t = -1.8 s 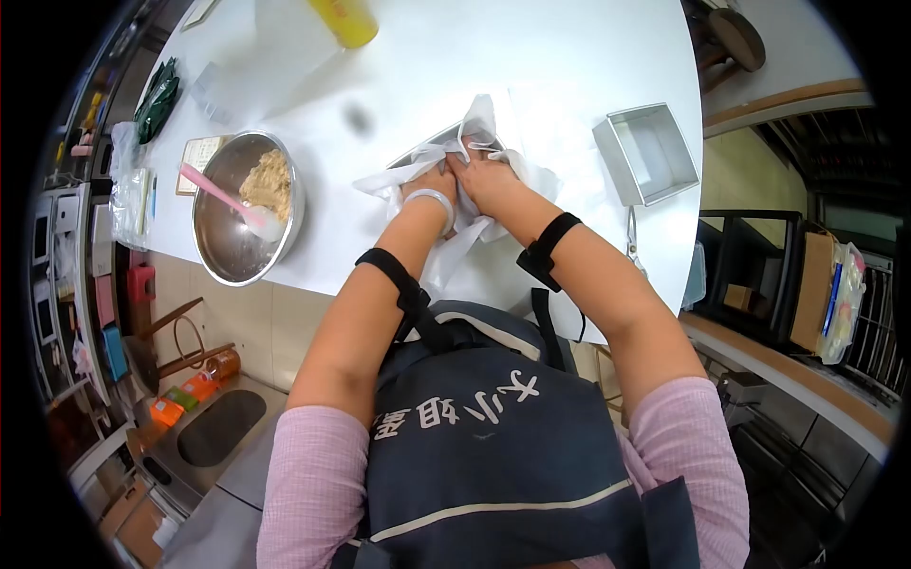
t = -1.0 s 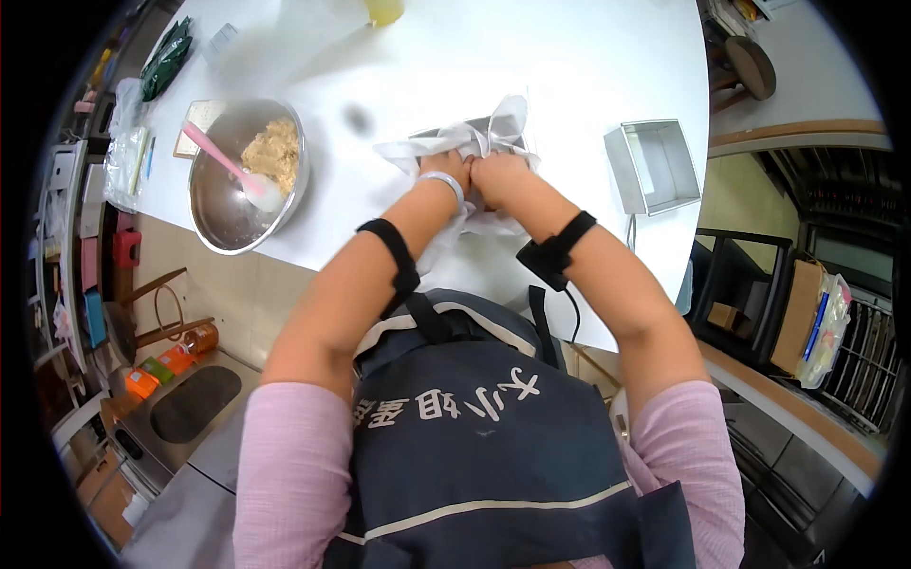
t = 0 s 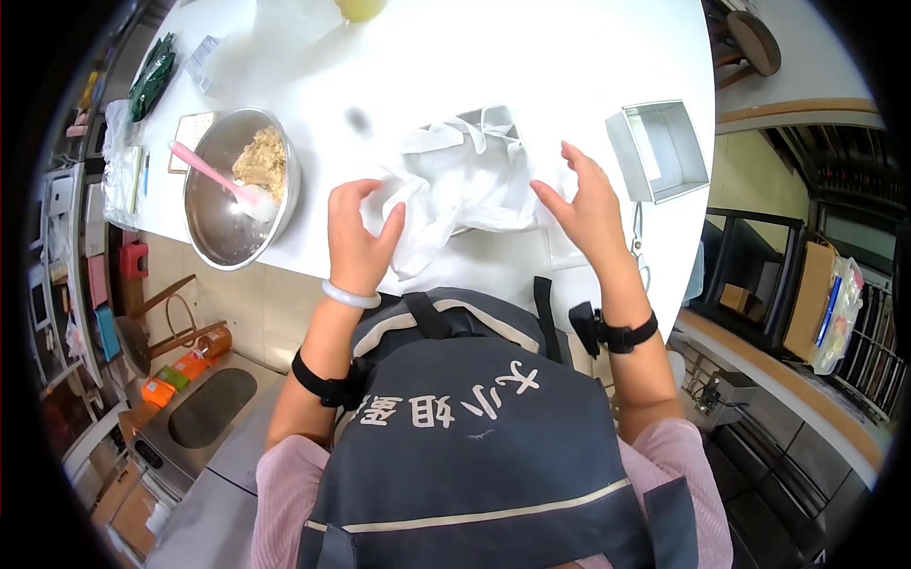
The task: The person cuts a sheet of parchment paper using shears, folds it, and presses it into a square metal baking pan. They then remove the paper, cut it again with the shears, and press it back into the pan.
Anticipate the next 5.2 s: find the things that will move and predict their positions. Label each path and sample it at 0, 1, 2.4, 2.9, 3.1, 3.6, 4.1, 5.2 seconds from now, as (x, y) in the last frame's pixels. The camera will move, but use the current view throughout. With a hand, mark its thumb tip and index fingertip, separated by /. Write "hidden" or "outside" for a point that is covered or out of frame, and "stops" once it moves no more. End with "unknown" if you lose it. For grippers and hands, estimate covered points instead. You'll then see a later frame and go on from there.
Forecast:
white parchment paper sheet: (458, 185) (479, 107) (419, 134) (423, 140) (421, 135) (430, 139) (431, 140) (445, 150)
metal kitchen shears: (639, 248) (639, 248) (563, 302) (552, 308) (550, 301) (548, 306) (546, 304) (533, 297)
left hand: (401, 204)/(374, 176) (277, 184)/(315, 164) (527, 233)/(527, 237) (527, 237)/(530, 242) (527, 240)/(527, 246) (528, 242)/(527, 247) (526, 245)/(528, 253) (507, 235)/(510, 236)
right hand: (540, 179)/(567, 144) (615, 204)/(610, 204) (576, 349)/(573, 291) (569, 347)/(558, 299) (574, 339)/(556, 296) (575, 341)/(548, 302) (572, 336)/(547, 295) (560, 315)/(531, 303)

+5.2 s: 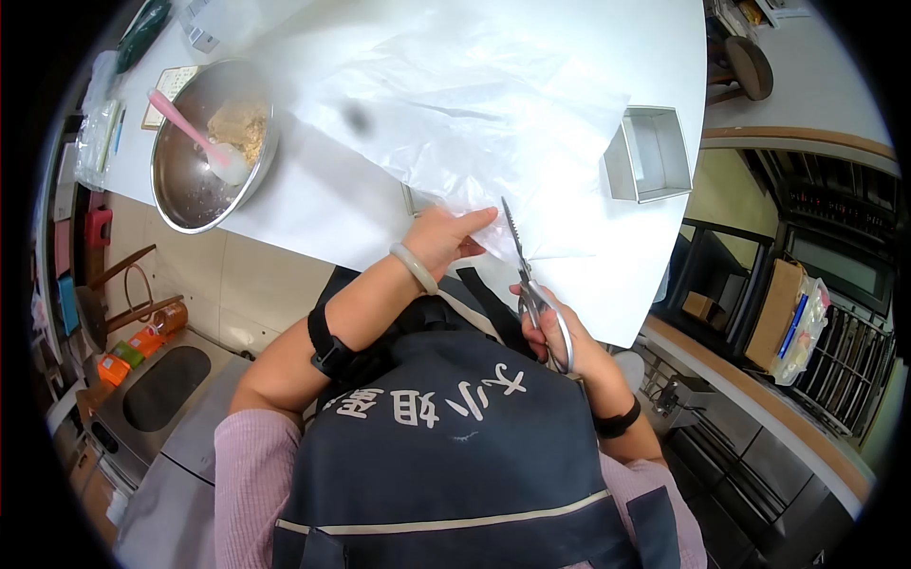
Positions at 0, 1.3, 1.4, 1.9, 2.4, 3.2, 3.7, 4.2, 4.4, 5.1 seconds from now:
white parchment paper sheet: (441, 121) (455, 134) (456, 132) (460, 135) (470, 161) (481, 109) (531, 115) (524, 119) (518, 116) (515, 115)
metal kitchen shears: (528, 279) (519, 264) (518, 258) (518, 260) (635, 273) (615, 195) (581, 232) (563, 311) (553, 300) (548, 284)
left hand: (496, 215)/(497, 218) (476, 196)/(472, 196) (480, 197)/(475, 197) (479, 202)/(475, 197) (407, 179)/(423, 166) (362, 100)/(366, 77) (512, 204)/(505, 212) (540, 240)/(532, 247) (535, 244)/(527, 252) (542, 250)/(532, 260)
right hand: (549, 301)/(513, 289) (531, 274)/(509, 291) (532, 270)/(511, 295) (519, 263)/(508, 293) (616, 296)/(617, 284) (578, 195)/(602, 190) (550, 234)/(562, 227) (563, 317)/(545, 314) (553, 300)/(534, 327) (549, 285)/(530, 313)

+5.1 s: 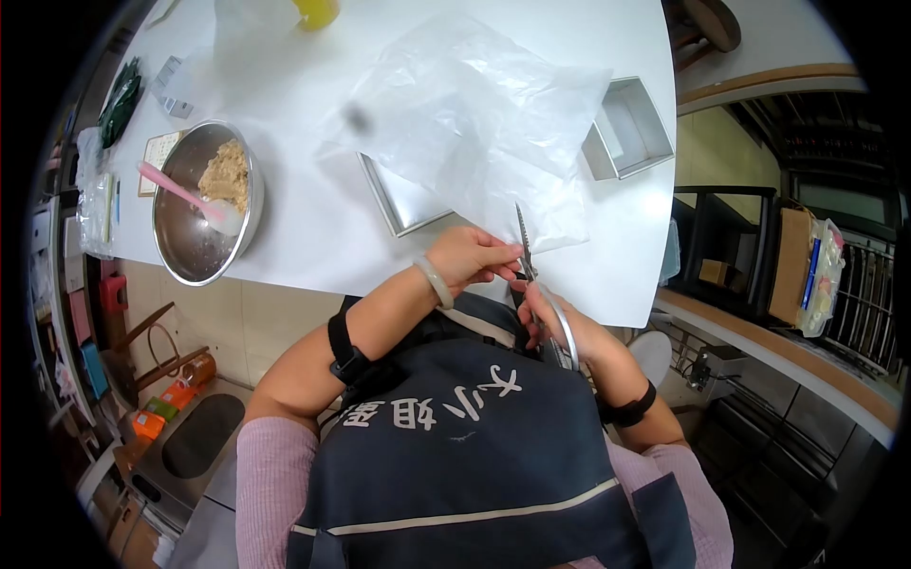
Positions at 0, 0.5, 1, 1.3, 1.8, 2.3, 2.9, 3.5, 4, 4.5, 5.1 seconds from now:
white parchment paper sheet: (467, 121) (469, 122) (467, 122) (468, 122) (471, 117) (474, 122) (468, 126) (466, 132) (461, 138) (461, 142) (475, 174)
metal kitchen shears: (532, 277) (533, 282) (535, 271) (531, 276) (526, 269) (525, 265) (519, 266) (521, 254) (519, 249) (514, 244) (636, 239)
left hand: (519, 245)/(514, 257) (512, 235)/(508, 245) (515, 234)/(511, 242) (511, 231)/(508, 242) (503, 227)/(502, 243) (503, 233)/(500, 247) (497, 230)/(490, 231) (483, 216)/(480, 218) (481, 226)/(477, 225) (482, 230)/(479, 228) (385, 245)/(413, 218)
right hand: (530, 278)/(522, 309) (535, 280)/(512, 309) (535, 273)/(509, 289) (536, 274)/(513, 303) (528, 264)/(506, 290) (528, 260)/(506, 290) (523, 262)/(506, 295) (518, 245)/(503, 281) (516, 239)/(511, 285) (517, 235)/(518, 287) (624, 227)/(615, 245)

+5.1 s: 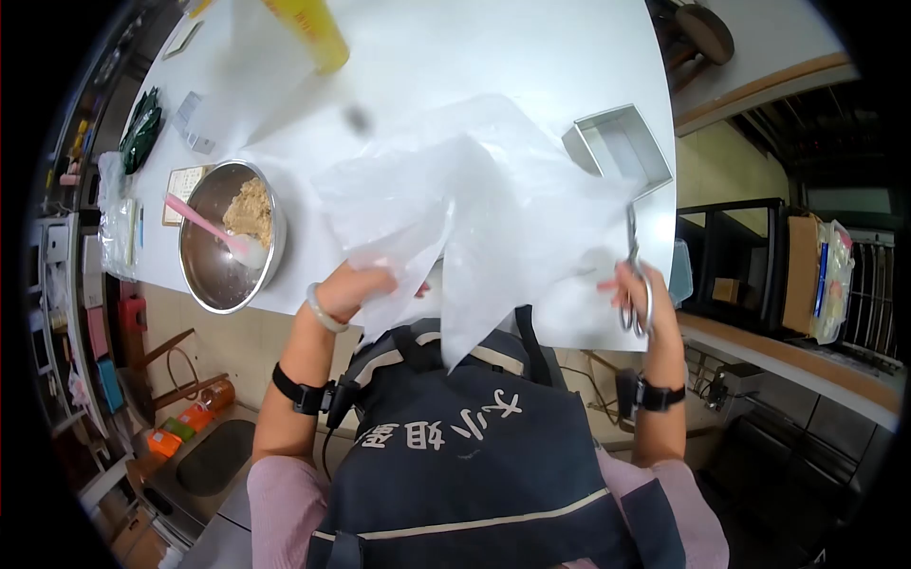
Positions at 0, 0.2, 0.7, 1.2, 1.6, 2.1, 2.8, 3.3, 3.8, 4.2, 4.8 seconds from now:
white parchment paper sheet: (477, 213) (471, 249) (463, 197) (464, 178) stops
metal kitchen shears: (633, 265) (632, 231) (582, 193) (583, 208) (558, 324) (550, 329) (544, 315) (541, 317) (533, 310) (530, 297) (519, 289)
left hand: (397, 280)/(423, 255) (370, 303)/(393, 283) (435, 266)/(409, 299) (469, 253)/(469, 260) (511, 267)/(510, 272) (518, 275)/(519, 275) (519, 277)/(520, 279) (516, 268)/(517, 272) (507, 266)/(505, 266) (504, 267)/(502, 264) (486, 252)/(482, 245)
right hand: (621, 254)/(615, 271) (632, 209)/(606, 232) (537, 193)/(562, 191) (556, 202)/(566, 203) (544, 336)/(547, 328) (540, 335)/(538, 352) (537, 318)/(527, 330) (546, 315)/(529, 343) (535, 307)/(522, 337) (528, 292)/(514, 322) (519, 278)/(505, 313)

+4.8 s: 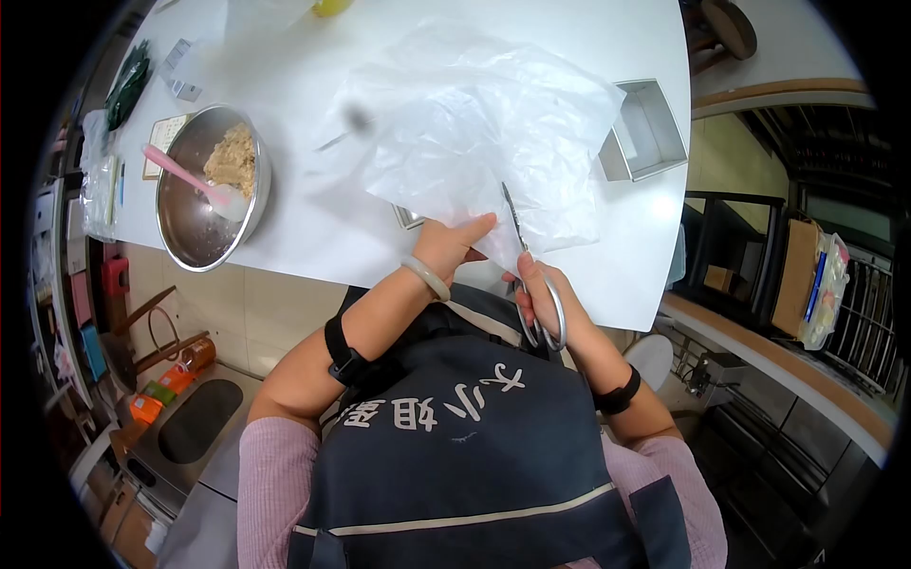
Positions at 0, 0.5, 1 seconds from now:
white parchment paper sheet: (477, 135) (474, 141) (460, 144)
left hand: (493, 212)/(487, 204) (485, 219)/(480, 213) (468, 225)/(465, 209)
right hand: (530, 244)/(508, 280) (523, 243)/(519, 284) (526, 263)/(527, 288)

